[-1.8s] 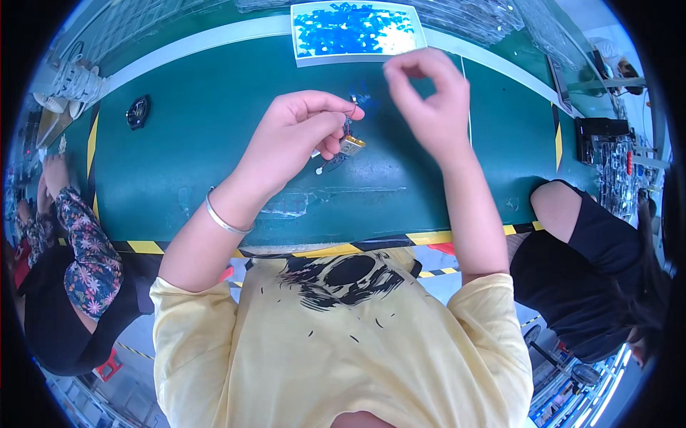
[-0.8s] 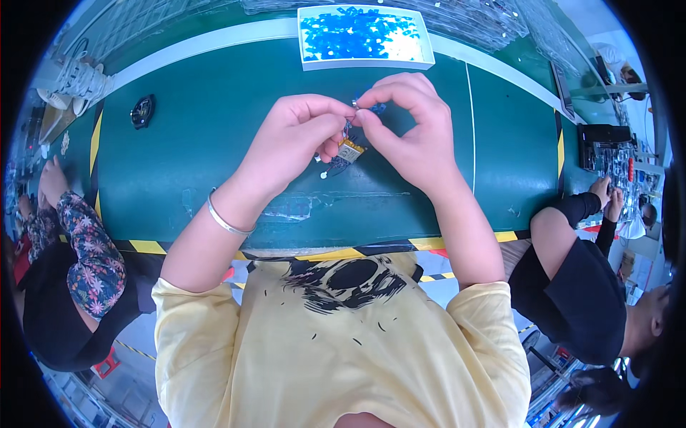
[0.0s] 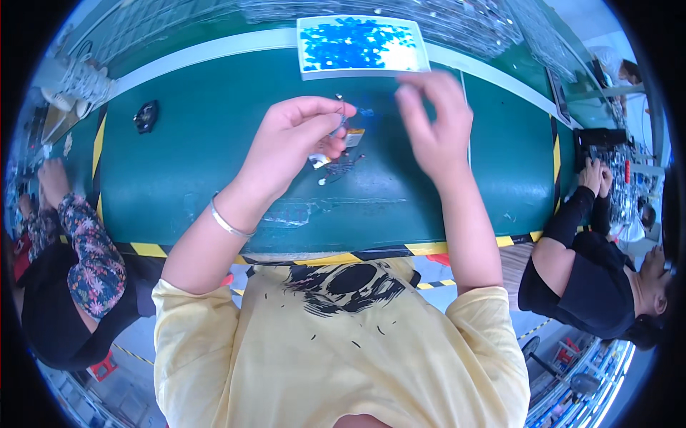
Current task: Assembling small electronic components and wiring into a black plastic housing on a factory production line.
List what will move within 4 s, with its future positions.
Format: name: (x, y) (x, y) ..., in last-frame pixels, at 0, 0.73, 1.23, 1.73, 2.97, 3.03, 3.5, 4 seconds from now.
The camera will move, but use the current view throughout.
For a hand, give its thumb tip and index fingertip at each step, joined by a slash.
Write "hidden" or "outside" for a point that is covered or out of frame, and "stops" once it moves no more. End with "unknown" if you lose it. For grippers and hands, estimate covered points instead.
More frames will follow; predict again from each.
black round watch housing: (146, 116) (163, 95) (333, 105) (333, 89) (331, 125) (331, 131) (331, 140) (331, 141)
small circuit board with wired battery: (343, 124) (389, 114) (391, 119) (369, 115) (370, 129) (373, 132) (370, 149) (370, 152)
left hand: (341, 116)/(355, 113) (175, 99)/(164, 90) (321, 87)/(346, 85) (336, 105)/(350, 92) (342, 130)/(351, 115) (343, 133)/(353, 119) (343, 141)/(357, 129) (344, 142)/(356, 132)
right hand: (403, 96)/(406, 78) (380, 121)/(382, 112) (379, 122)/(386, 111) (364, 116)/(366, 105) (360, 135)/(365, 127) (362, 136)/(367, 128) (365, 148)/(369, 141) (369, 148)/(367, 140)

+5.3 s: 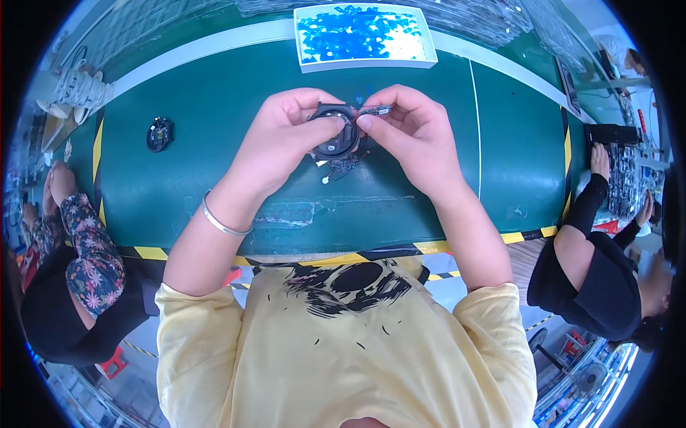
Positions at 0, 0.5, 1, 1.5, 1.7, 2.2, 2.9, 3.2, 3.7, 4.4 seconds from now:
black round watch housing: (333, 132) (330, 132) (328, 137) (323, 142) (296, 125) (336, 126) (344, 119) (346, 120) (332, 127) (346, 137)
small circuit board with wired battery: (375, 110) (358, 105) (328, 91) (322, 93) (289, 80) (336, 81) (363, 89) (365, 90) (336, 82) (353, 99)
left hand: (343, 120)/(352, 118) (334, 119)/(346, 111) (348, 109)/(357, 110) (343, 108)/(350, 107) (319, 91)/(324, 88) (339, 116)/(353, 99) (346, 124)/(361, 101) (345, 126)/(355, 103) (332, 104)/(350, 104) (348, 118)/(364, 118)
right hand: (361, 120)/(364, 109) (367, 135)/(361, 114) (368, 117)/(369, 111) (366, 110)/(366, 105) (365, 111)/(361, 107) (364, 114)/(368, 103) (360, 116)/(365, 111) (355, 113)/(373, 99) (361, 128)/(367, 112) (362, 96)/(355, 88)

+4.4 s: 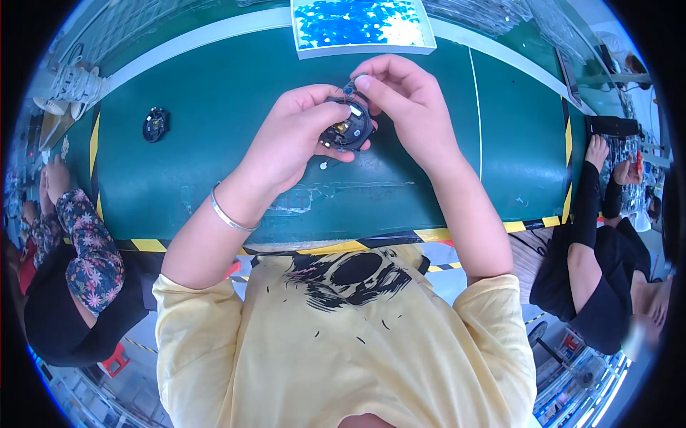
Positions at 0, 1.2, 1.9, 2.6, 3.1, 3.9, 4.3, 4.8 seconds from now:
black round watch housing: (345, 124) (529, 101) hidden hidden hidden hidden hidden hidden
black round watch housing: (155, 124) (155, 124) (155, 124) (155, 124) (155, 124) (310, 84) (327, 93) (328, 96)
small circuit board with wired battery: hidden (348, 121) (279, 98) (323, 109) (370, 85) (374, 87) (374, 95) (366, 95)
left hand: (348, 104)/(364, 105) (336, 95)/(344, 80) (276, 80)/(283, 84) (323, 97)/(332, 93) (239, 92)/(232, 73) (311, 75)/(316, 64) (320, 84)/(322, 71) (324, 87)/(331, 76)
right hand: (362, 83)/(355, 75) (354, 151)/(340, 130) (280, 73)/(283, 68) (420, 37)/(413, 27) (364, 88)/(372, 82) (354, 94)/(356, 83) (354, 99)/(359, 86) (347, 99)/(349, 84)

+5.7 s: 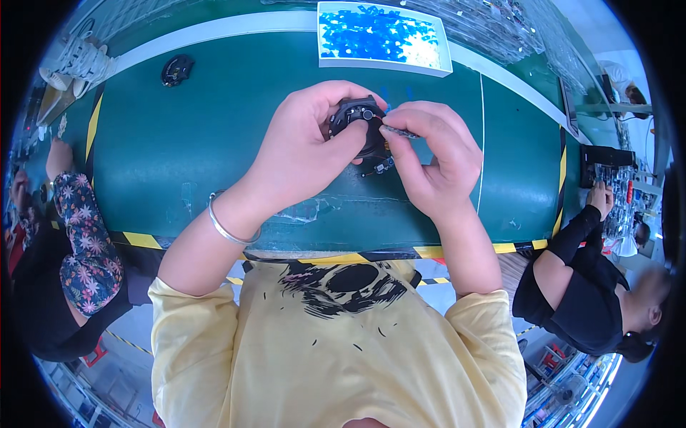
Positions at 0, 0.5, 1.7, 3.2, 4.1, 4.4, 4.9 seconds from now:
black round watch housing: (358, 124) (363, 138) (364, 126) (380, 130) stops
small circuit board with wired battery: (399, 132) (399, 147) (403, 129) (421, 143) (417, 141) (418, 141) (422, 139)
left hand: (367, 123)/(382, 111) (371, 136)/(384, 128) (373, 110)/(383, 114) (385, 124)/(397, 117) (386, 130)/(396, 118) (387, 127)/(394, 121) (382, 134)/(394, 120)
right hand: (390, 128)/(395, 120) (391, 142)/(394, 134) (387, 131)/(396, 123) (402, 142)/(409, 134) stops

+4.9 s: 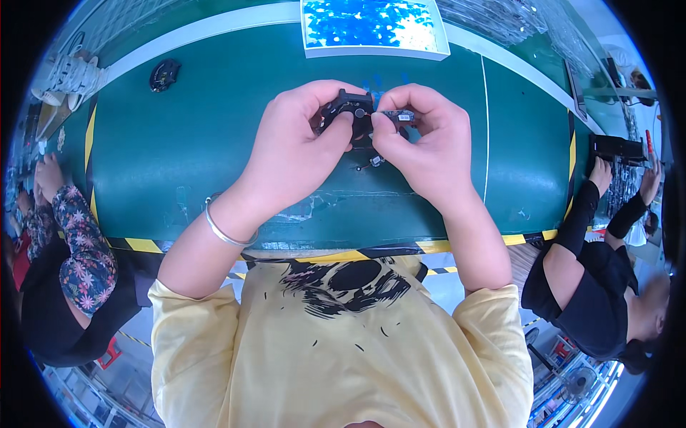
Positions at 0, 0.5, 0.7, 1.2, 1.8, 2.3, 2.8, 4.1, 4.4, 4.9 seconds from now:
black round watch housing: (348, 116) (350, 115) (344, 114) (347, 123) (340, 150) (279, 114) (274, 120) (290, 124) (281, 119) (288, 125)
small circuit board with wired battery: (398, 117) (398, 117) (395, 119) (399, 110) (378, 122) (273, 64) (274, 69) (292, 75) (286, 69) (287, 71)
left hand: (351, 115)/(365, 99) (357, 114)/(367, 100) (358, 109)/(366, 102) (351, 109)/(364, 106) (371, 134)/(366, 134) (313, 87)/(323, 79) (312, 89)/(321, 91) (327, 94)/(332, 96) (320, 89)/(325, 89) (326, 87)/(336, 93)
right hand: (373, 122)/(381, 110) (375, 119)/(386, 108) (373, 117)/(382, 107) (373, 118)/(377, 107) (388, 117)/(389, 104) (334, 108)/(335, 97) (331, 112)/(330, 98) (345, 117)/(348, 108) (364, 101)/(362, 94) (343, 110)/(345, 93)

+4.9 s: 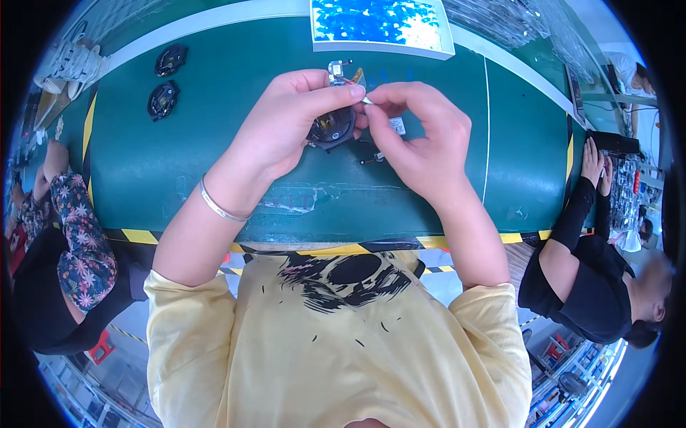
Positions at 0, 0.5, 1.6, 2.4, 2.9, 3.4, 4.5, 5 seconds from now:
black round watch housing: (331, 125) (359, 114) (361, 118) (509, 123) (533, 126) hidden hidden hidden
black round watch housing: (170, 60) (170, 60) (170, 60) (170, 60) (170, 60) (170, 60) (170, 60) (299, 57)
small circuit board with wired battery: (338, 73) (376, 80) (407, 92) (519, 128) (550, 132) hidden hidden hidden
small circuit board with wired battery: (378, 157) (378, 157) (378, 157) (385, 131) (366, 126) (365, 121) (404, 97) (418, 92)
left hand: (358, 88)/(364, 94) (365, 110)/(380, 84) (374, 115)/(381, 107) (383, 154)/(391, 139) (375, 116)/(381, 119) (374, 114)/(380, 113) (263, 45)/(254, 36) (303, 50)/(300, 37)
right hand: (371, 111)/(376, 96) (386, 111)/(392, 100) (389, 98)/(390, 88) (510, 102)/(516, 90) (390, 115)/(383, 109) (386, 100)/(384, 88) (401, 102)/(404, 91) (410, 100)/(411, 88)

